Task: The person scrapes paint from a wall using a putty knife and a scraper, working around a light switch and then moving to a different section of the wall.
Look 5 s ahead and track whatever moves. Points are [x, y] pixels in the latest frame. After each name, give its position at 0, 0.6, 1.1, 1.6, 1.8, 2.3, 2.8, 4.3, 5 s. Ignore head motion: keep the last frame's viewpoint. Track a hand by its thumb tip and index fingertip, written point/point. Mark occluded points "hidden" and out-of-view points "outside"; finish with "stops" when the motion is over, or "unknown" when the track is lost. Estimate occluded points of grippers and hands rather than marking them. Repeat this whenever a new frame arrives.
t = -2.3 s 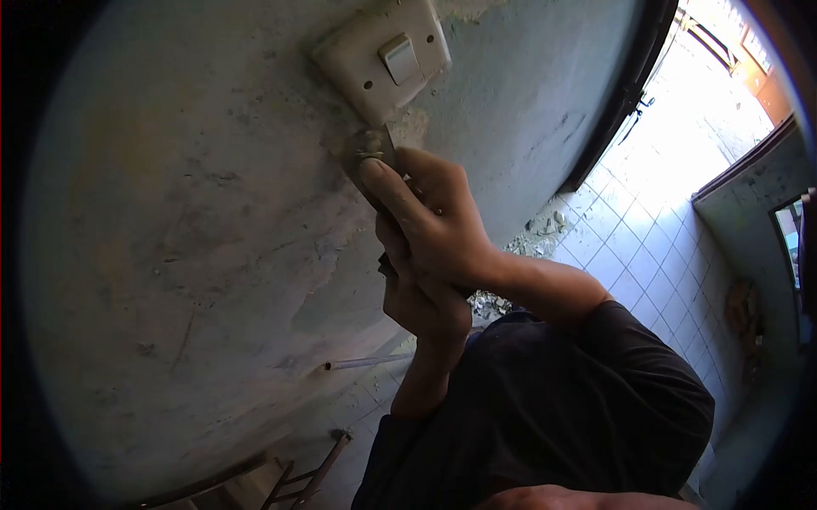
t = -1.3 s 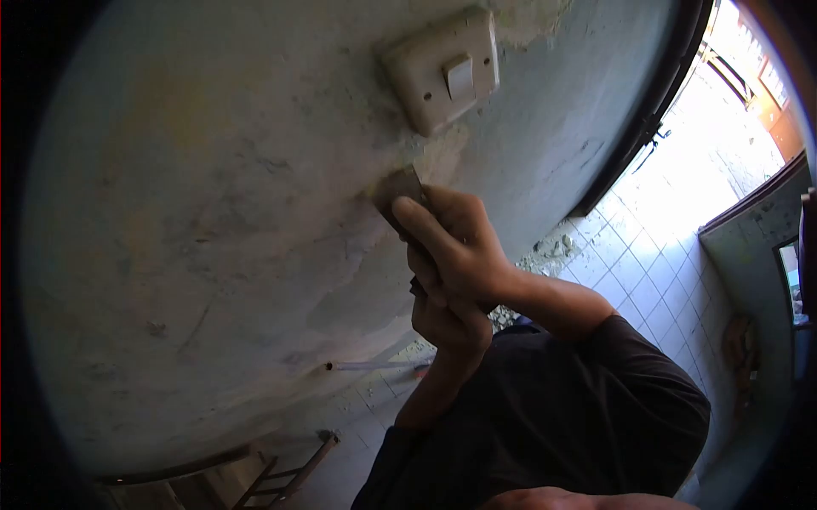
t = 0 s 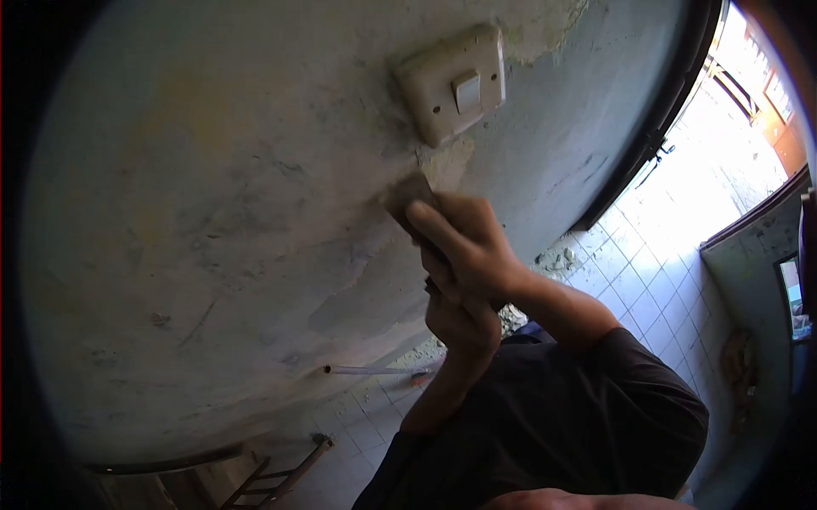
putty knife with wooden handle: [416, 205] [418, 194] [424, 196] [413, 186] [406, 185] [396, 169] [425, 216] [541, 161] [532, 219]
flat dark rectangular scraper: [430, 287] [433, 278] [443, 279] [440, 275] [437, 274] [426, 273] [446, 299] [514, 309] [523, 284]
left hand: [471, 280]/[461, 258] [477, 271]/[465, 252] [483, 274]/[474, 256] [483, 268]/[474, 247] [476, 265]/[471, 247] [475, 269]/[462, 243] [481, 291]/[446, 258] [498, 291]/[515, 312] [523, 278]/[527, 279]
right hand: [414, 205]/[421, 239] [418, 198]/[421, 234] [422, 192]/[427, 230] [409, 177]/[422, 219] [407, 184]/[420, 226] [400, 174]/[410, 221] [423, 210]/[428, 250] [551, 176]/[551, 194] [538, 222]/[528, 219]

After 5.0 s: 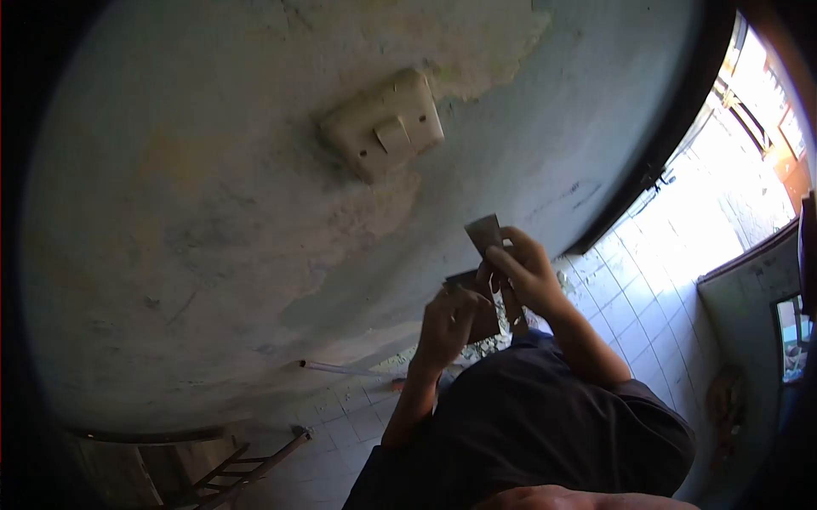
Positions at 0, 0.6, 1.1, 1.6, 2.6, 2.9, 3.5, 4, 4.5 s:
putty knife with wooden handle: [489, 246] [445, 247] [446, 284] [434, 265] [440, 217] [435, 221] [433, 219] [443, 201] [438, 212]
flat dark rectangular scraper: [477, 307] [452, 305] [409, 328] [407, 284] [381, 297] [377, 301] [379, 305] [381, 303] [385, 301]
left hand: [478, 302]/[483, 303] [477, 308]/[466, 300] [421, 335]/[411, 310] [424, 284]/[426, 275] [398, 275]/[392, 270] [394, 277]/[388, 276] [395, 281]/[388, 278] [399, 279]/[393, 275] [400, 278]/[394, 274]
right hand: [492, 249]/[486, 245] [453, 270]/[446, 267] [445, 309]/[453, 291] [449, 304]/[453, 269] [433, 274]/[446, 235] [427, 277]/[440, 239] [423, 272]/[436, 235] [429, 263]/[445, 223] [432, 269]/[443, 231]

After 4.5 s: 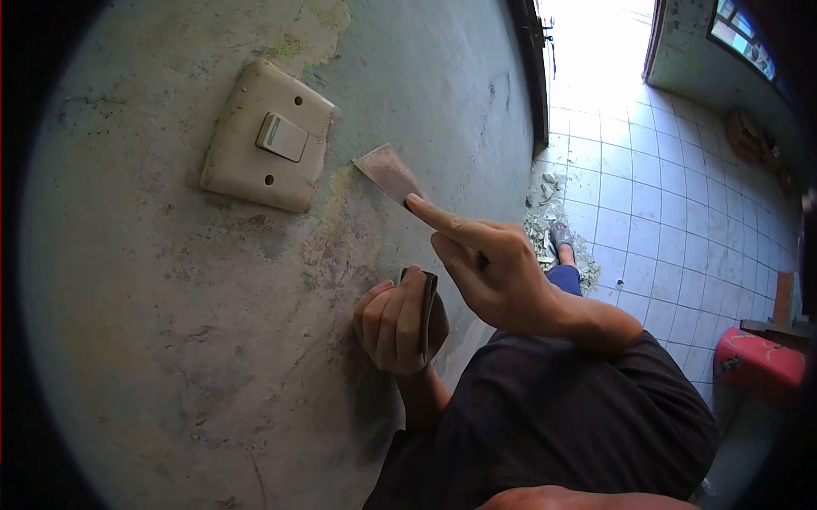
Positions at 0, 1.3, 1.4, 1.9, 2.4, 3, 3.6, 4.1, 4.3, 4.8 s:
putty knife with wooden handle: [397, 184] [391, 180] [383, 161] [394, 185] [383, 178] [382, 167] [380, 156] [381, 161] [382, 170] [383, 174]
flat dark rectangular scraper: [430, 314] [430, 311] [427, 309] [428, 307] [426, 305] stops
left hand: [424, 280]/[414, 280] [419, 272]/[409, 274] [421, 280]/[412, 282] [418, 277]/[408, 279] [415, 270]/[408, 272] [416, 270]/[406, 268] stops
right hand: [444, 243]/[418, 195] [438, 246]/[412, 189] [432, 233]/[405, 173] [437, 248]/[409, 191] [431, 240]/[400, 190] [436, 229]/[405, 181] [431, 225]/[399, 173] [436, 228]/[405, 179] [438, 231]/[406, 185] [431, 235]/[399, 177]

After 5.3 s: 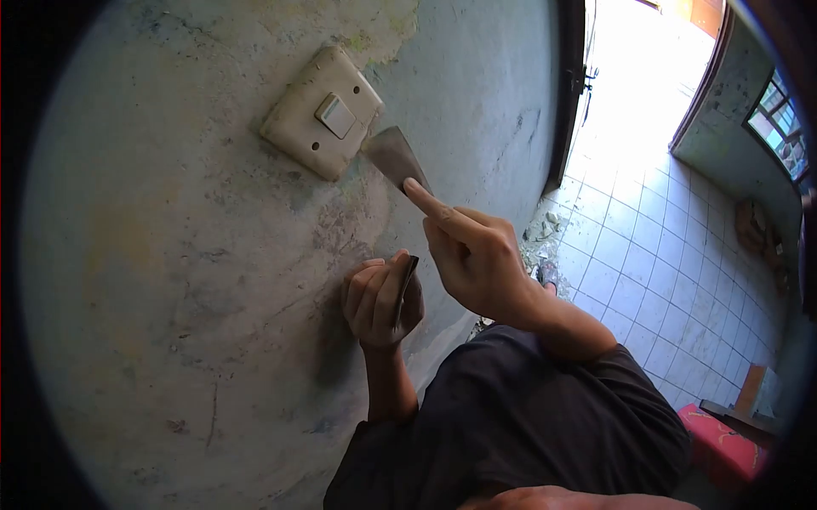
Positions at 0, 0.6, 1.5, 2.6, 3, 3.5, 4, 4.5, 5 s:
putty knife with wooden handle: [401, 167] [397, 166] [393, 181] [395, 171] [396, 194] [395, 188] [398, 196] [390, 187] [388, 194]
right hand: [437, 236]/[420, 185] [436, 237]/[413, 187] [431, 244]/[408, 198] [435, 241]/[412, 196] [431, 262]/[410, 210] [430, 248]/[406, 206] [437, 256]/[413, 205] [429, 257]/[407, 202] [427, 252]/[403, 209]

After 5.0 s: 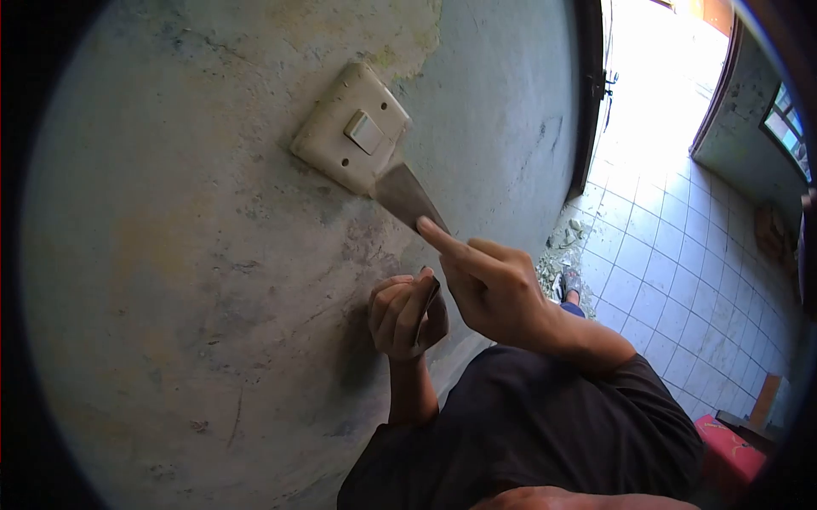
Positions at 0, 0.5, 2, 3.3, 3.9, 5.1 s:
putty knife with wooden handle: [412, 205] [407, 222] [457, 216] [493, 284] [456, 317] [412, 244]
flat dark rectangular scraper: [428, 309] [421, 313] [467, 299] [501, 328] [500, 315] [493, 300]
left hand: [429, 280]/[425, 280] [424, 290]/[412, 291] [472, 284]/[461, 280] [476, 318]/[452, 322] [469, 298]/[468, 293] [477, 289]/[475, 290]
right hand: [451, 264]/[428, 221] [447, 278]/[422, 236] [493, 252]/[472, 216] [500, 290]/[493, 268] [474, 266]/[469, 278] [445, 217]/[488, 218]

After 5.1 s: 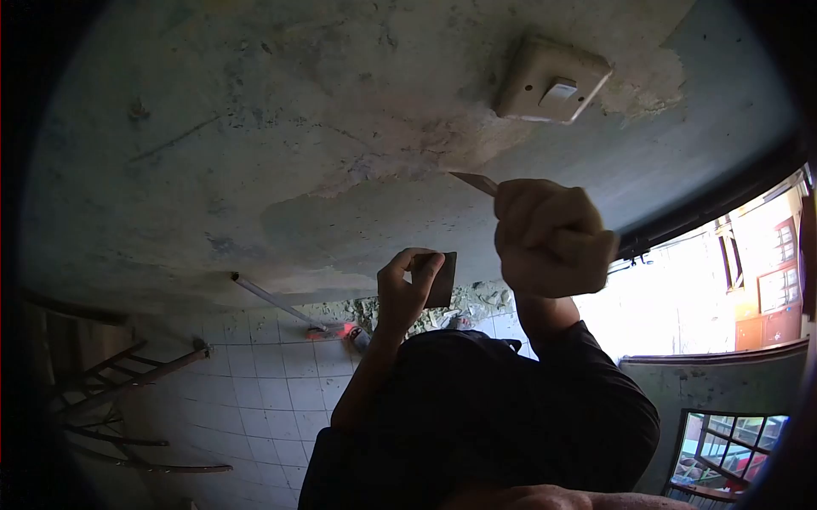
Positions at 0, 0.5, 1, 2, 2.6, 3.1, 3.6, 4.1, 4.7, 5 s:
putty knife with wooden handle: [484, 185] [488, 185] [462, 186] [458, 185] [445, 194] [420, 195] [409, 193] [424, 198] [386, 198] [411, 193]
left hand: [438, 258]/[434, 258] [450, 257]/[445, 255] [441, 264]/[436, 262] [442, 262]/[439, 259] [434, 267]/[431, 264] [422, 257]/[419, 259] stops
right hand: [525, 199]/[550, 235] [540, 194]/[555, 233] [565, 212]/[529, 232] [516, 198]/[531, 231] [515, 208]/[508, 230] [454, 246]/[487, 237] [506, 237]/[477, 222] [437, 224]/[457, 232] [593, 270]/[486, 255] [536, 234]/[444, 222]

